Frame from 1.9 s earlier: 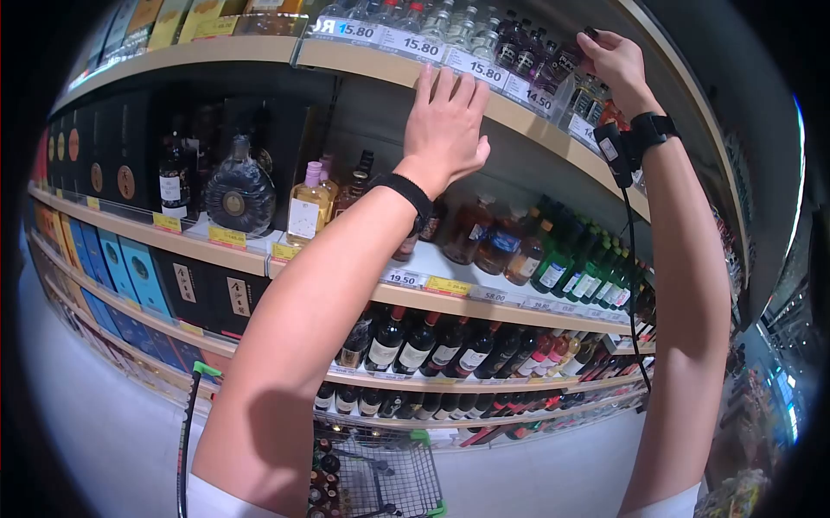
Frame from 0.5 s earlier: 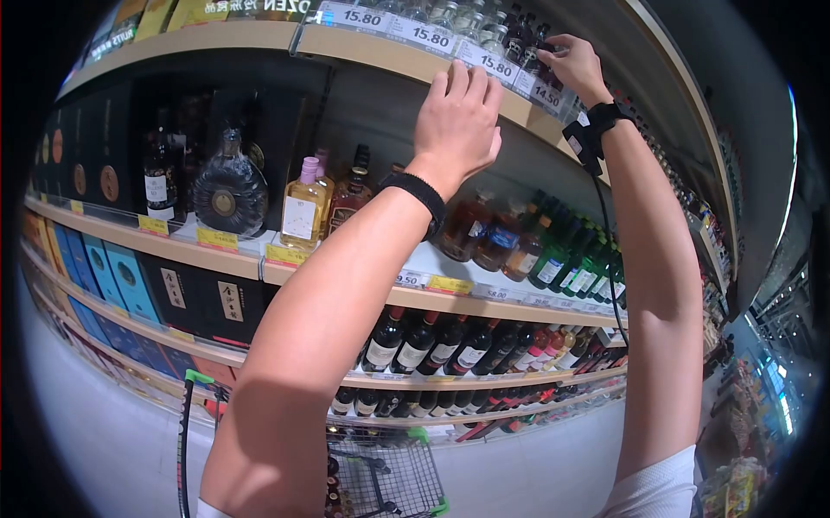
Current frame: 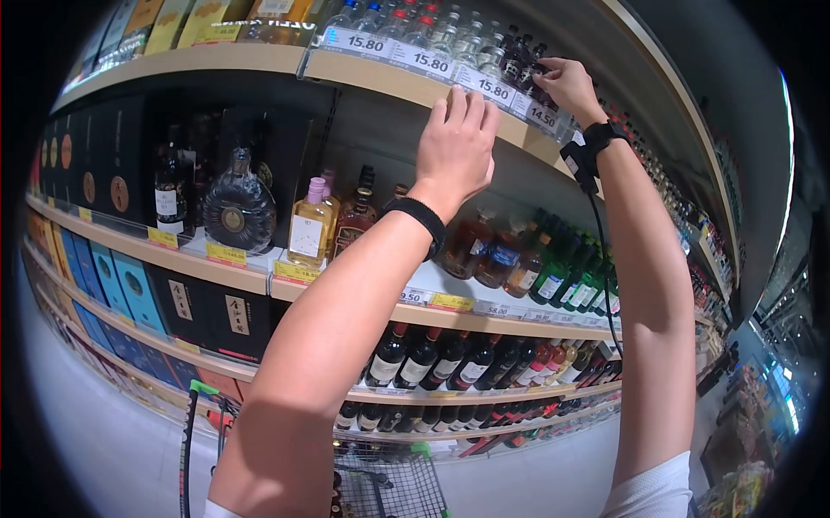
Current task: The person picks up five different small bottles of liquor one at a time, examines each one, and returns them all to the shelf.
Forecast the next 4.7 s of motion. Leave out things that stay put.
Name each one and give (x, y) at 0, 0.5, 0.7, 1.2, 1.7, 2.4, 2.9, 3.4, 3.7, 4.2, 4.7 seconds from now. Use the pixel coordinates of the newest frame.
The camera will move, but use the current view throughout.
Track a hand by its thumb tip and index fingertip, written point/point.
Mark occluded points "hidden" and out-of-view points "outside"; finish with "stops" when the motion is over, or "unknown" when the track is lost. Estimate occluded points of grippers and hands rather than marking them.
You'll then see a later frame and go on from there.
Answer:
dark purple miniature liquor bottle: (532, 83) (533, 81) (534, 82) (552, 93) (552, 93) hidden hidden hidden hidden hidden hidden
left hand: (484, 146)/(486, 104) (482, 147)/(488, 105) (481, 147)/(488, 105) (481, 147)/(488, 109) (483, 150)/(489, 114) (433, 510)/(425, 509) outside outside outside outside outside
right hand: (533, 77)/(539, 64) (533, 75)/(542, 64) (535, 74)/(542, 65) (569, 136)/(569, 134) (505, 434)/(504, 432) outside outside outside outside outside (371, 515)/outside

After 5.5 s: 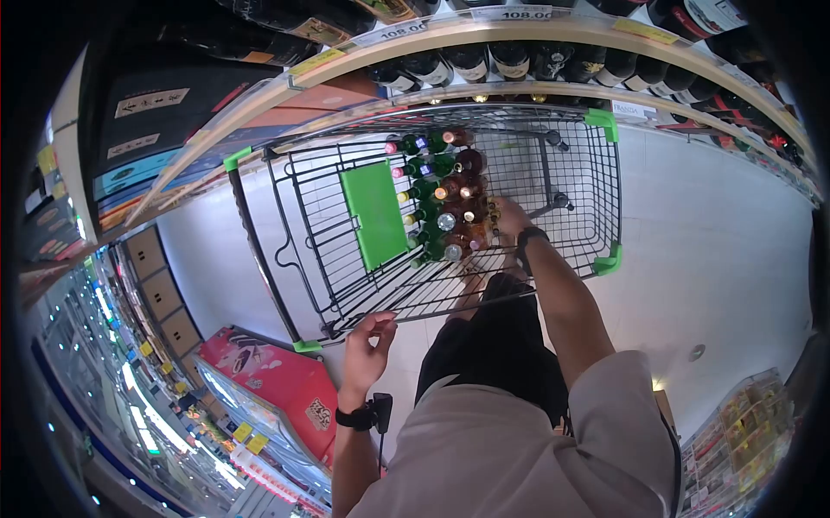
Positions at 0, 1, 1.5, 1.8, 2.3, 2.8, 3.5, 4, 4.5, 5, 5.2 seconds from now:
miniature whiskey bottle with black label: (493, 211) (495, 211) (498, 233) (506, 269) (460, 366) (341, 450) outside outside outside outside outside
left hand: (392, 325)/(391, 317) (387, 325)/(387, 316) (374, 341)/(376, 331) (374, 357)/(379, 346) (366, 382)/(366, 368) (348, 454)/(328, 424) outside outside outside outside outside
right hand: (494, 217)/(488, 200) (494, 208)/(496, 202) (501, 229)/(512, 223) (516, 265)/(527, 256) (463, 369)/(472, 352) (290, 477)/(323, 455) unknown

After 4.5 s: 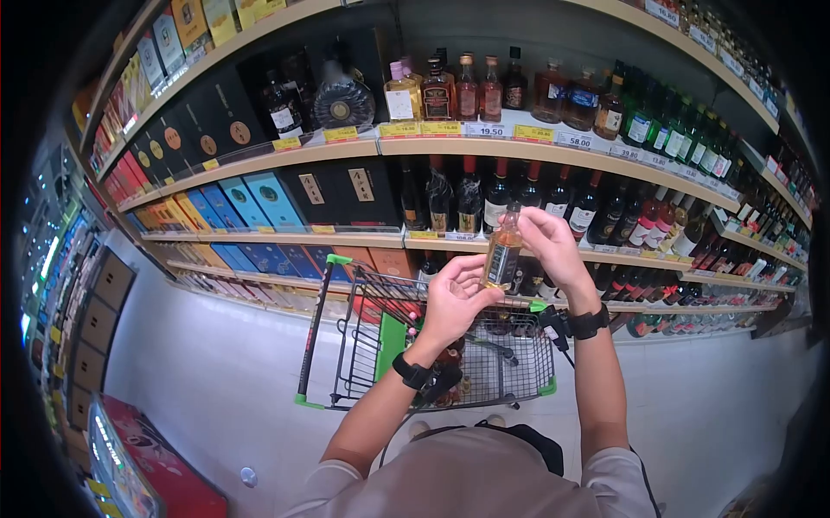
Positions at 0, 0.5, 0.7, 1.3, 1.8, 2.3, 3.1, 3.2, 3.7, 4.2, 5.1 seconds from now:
miniature whiskey bottle with black label: (503, 254) (490, 259) (485, 259) (478, 255) (489, 249) (523, 249) (571, 252) (579, 253) (604, 229) (610, 181) (671, 93)
left hand: (502, 294)/(487, 259) (482, 289)/(478, 264) (470, 283)/(475, 266) (463, 281)/(467, 265) (478, 268)/(483, 252) (495, 262)/(514, 255) (558, 266)/(566, 257) (565, 265)/(575, 256) (594, 243)/(603, 239) (608, 203)/(599, 184) (655, 126)/(655, 89)
right hand: (519, 222)/(504, 220) (501, 219)/(481, 214) (497, 222)/(478, 214) (492, 218)/(473, 209) (498, 216)/(492, 212) (536, 213)/(524, 205) (580, 221)/(572, 219) (594, 225)/(579, 222) (619, 207)/(603, 200) (619, 153)/(612, 151) (681, 61)/(673, 68)

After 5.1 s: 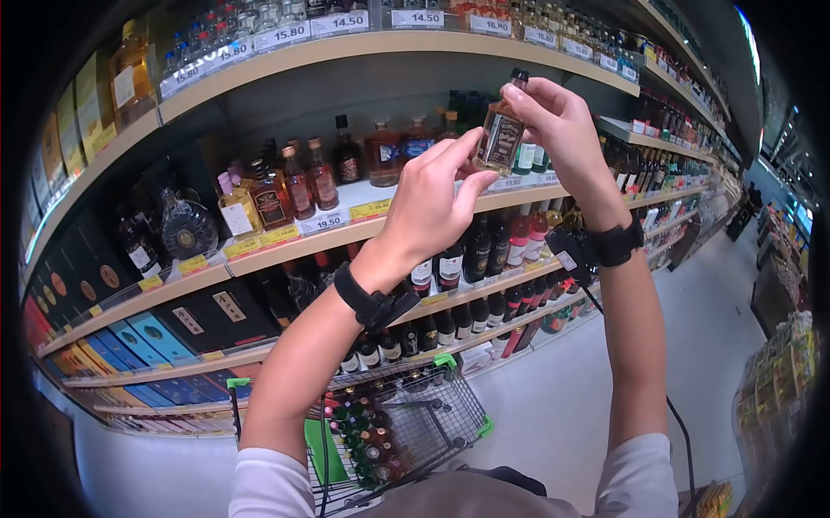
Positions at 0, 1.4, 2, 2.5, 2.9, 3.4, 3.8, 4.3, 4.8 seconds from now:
miniature whiskey bottle with black label: (502, 131) (625, 153) (532, 94) (500, 19) outside (440, 1) stops
left hand: (488, 179)/(481, 134) (617, 184)/(611, 149) (529, 132)/(518, 100) (438, 61)/(421, 30) (438, 65)/(422, 30) (433, 66)/(421, 29) stops
right hand: (510, 88)/(501, 96) (645, 119)/(626, 113) (542, 68)/(533, 62) outside outside outside outside outside outside

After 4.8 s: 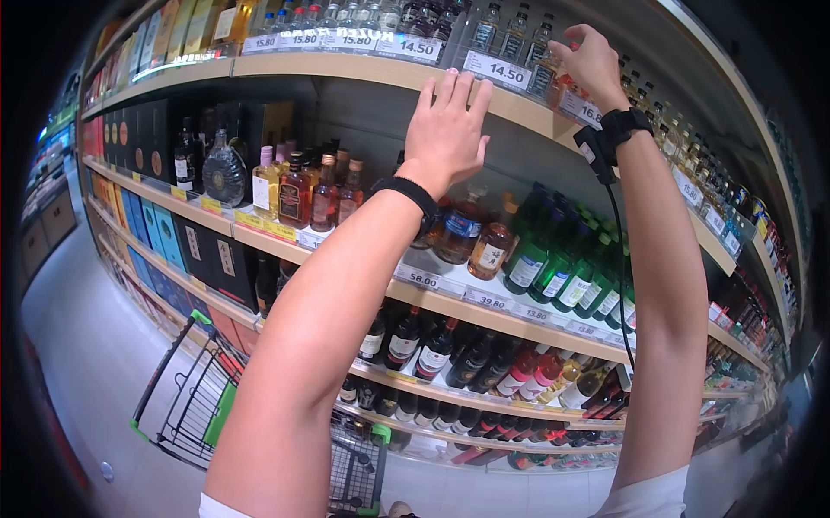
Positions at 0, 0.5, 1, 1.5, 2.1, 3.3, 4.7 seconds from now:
left hand: (484, 131)/(486, 82) (477, 131)/(484, 81) (466, 130)/(477, 87) (440, 251)/(445, 210) (368, 505)/(368, 496) (240, 515)/(238, 512) (202, 474)/(203, 469)
right hand: (551, 44)/(568, 35) (585, 72)/(585, 87) (573, 292)/(560, 313) (496, 440)/(490, 449) (457, 505)/(452, 507) outside (316, 486)/(317, 488)

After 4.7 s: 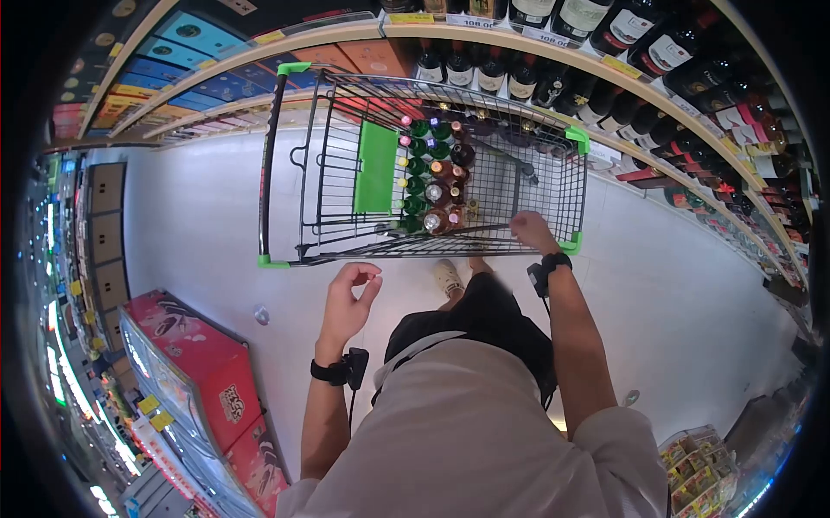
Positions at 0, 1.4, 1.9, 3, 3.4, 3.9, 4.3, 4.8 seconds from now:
miniature whiskey bottle with black label: (472, 210) (483, 202) (502, 191) (524, 180) (687, 110) hidden hidden hidden
left hand: (379, 281)/(377, 272) (407, 249)/(404, 237) (381, 221)/(380, 213) (535, 204)/(534, 132) (639, 169)/(623, 46) (709, 235)/(680, 11) (662, 217)/outside (490, 165)/outside
right hand: (512, 224)/(511, 226) (481, 204)/(482, 201) (502, 192)/(510, 185) (571, 137)/(563, 133) unknown

